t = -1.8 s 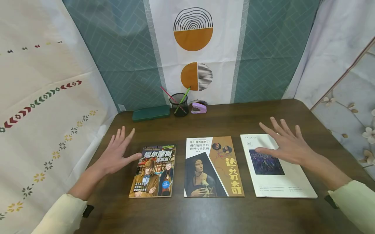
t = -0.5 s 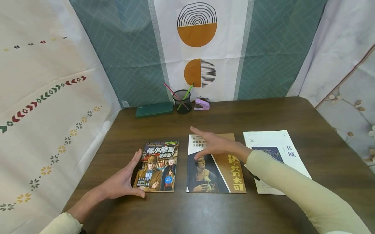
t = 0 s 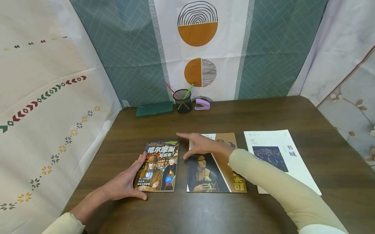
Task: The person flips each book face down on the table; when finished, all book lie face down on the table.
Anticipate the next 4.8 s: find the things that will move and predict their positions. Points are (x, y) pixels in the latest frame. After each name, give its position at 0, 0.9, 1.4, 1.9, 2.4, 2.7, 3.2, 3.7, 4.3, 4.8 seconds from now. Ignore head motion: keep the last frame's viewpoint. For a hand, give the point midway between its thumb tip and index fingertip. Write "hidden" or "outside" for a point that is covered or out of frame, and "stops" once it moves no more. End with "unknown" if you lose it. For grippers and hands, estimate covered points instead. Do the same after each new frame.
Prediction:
small black Sherlock Holmes book: (157, 165) (158, 165) (158, 164) (158, 160) (155, 157) (152, 154) (154, 147) (154, 137) (154, 135) (159, 141)
left hand: (145, 174) (147, 177) (147, 177) (145, 171) (142, 165) (141, 164) (141, 161) (133, 147) (128, 134) (130, 136)
right hand: (178, 146) (172, 148) (172, 149) (172, 149) (171, 147) (171, 143) (172, 140) (174, 135) (179, 131) (183, 130)

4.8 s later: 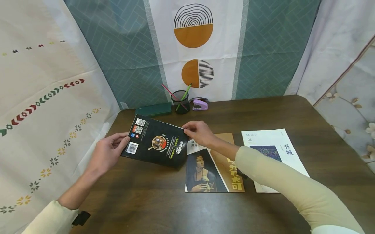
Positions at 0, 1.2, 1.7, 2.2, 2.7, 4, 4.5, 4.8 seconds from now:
small black Sherlock Holmes book: (156, 142) (162, 150) (163, 150) (164, 153) stops
left hand: (128, 137) (136, 164) (137, 168) (139, 171) (138, 170) (150, 155) (150, 158) (150, 159)
right hand: (181, 131) (176, 123) (172, 122) (172, 126) (171, 128) (185, 151) stops

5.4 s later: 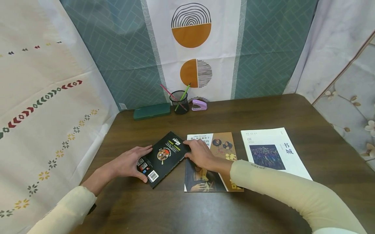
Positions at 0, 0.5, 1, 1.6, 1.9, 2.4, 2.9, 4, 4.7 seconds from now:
small black Sherlock Holmes book: (164, 157) (161, 157) (160, 158) (160, 160) stops
left hand: (149, 164) (146, 164) (144, 165) (144, 170) (144, 170) (143, 173) (143, 175) (140, 177) (141, 157)
right hand: (181, 148) (180, 146) (177, 144) (176, 144) (176, 144) (175, 143) (175, 143) (174, 143) (181, 134)

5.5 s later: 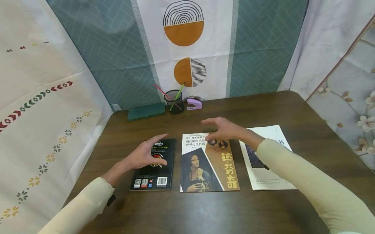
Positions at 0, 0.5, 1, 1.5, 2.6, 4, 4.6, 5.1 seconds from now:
gold and white Da Vinci art book: (207, 160) (207, 160) (207, 160) (207, 160) (208, 158) (206, 148) (201, 141) (203, 130)
left hand: (165, 149) (178, 158) (185, 170) (187, 176) (186, 176) (175, 157) (170, 150) (166, 141)
right hand: (202, 131) (216, 136) (221, 138) (223, 139) (224, 142) (227, 137) (231, 135) (237, 128)

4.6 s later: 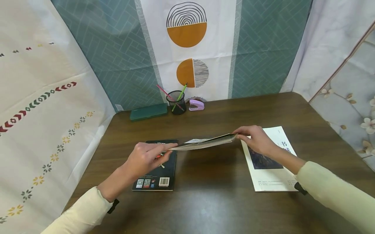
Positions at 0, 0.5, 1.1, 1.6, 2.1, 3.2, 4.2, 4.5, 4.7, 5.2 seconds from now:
gold and white Da Vinci art book: (204, 142) (206, 131) (206, 130) (208, 138) (210, 141) (210, 151) (208, 155) stops
left hand: (172, 150) (169, 141) (168, 144) (175, 154) (181, 163) (191, 178) (193, 184) (193, 185) (192, 185) (187, 167)
right hand: (233, 136) (240, 129) (243, 116) (239, 109) (231, 105) (215, 112) (207, 121) (208, 123) (208, 124) (212, 132)

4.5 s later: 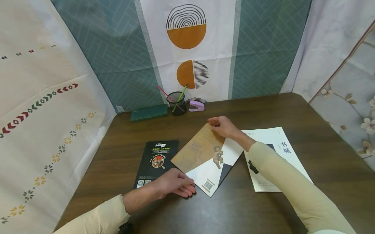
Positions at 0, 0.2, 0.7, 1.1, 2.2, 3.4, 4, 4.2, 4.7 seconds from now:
left hand: (193, 186) (192, 185) (187, 168) (179, 160) (181, 162) (182, 167) stops
right hand: (208, 124) (208, 125) (212, 132) (223, 145) (232, 150) (231, 149) (228, 147) (228, 147) (227, 165)

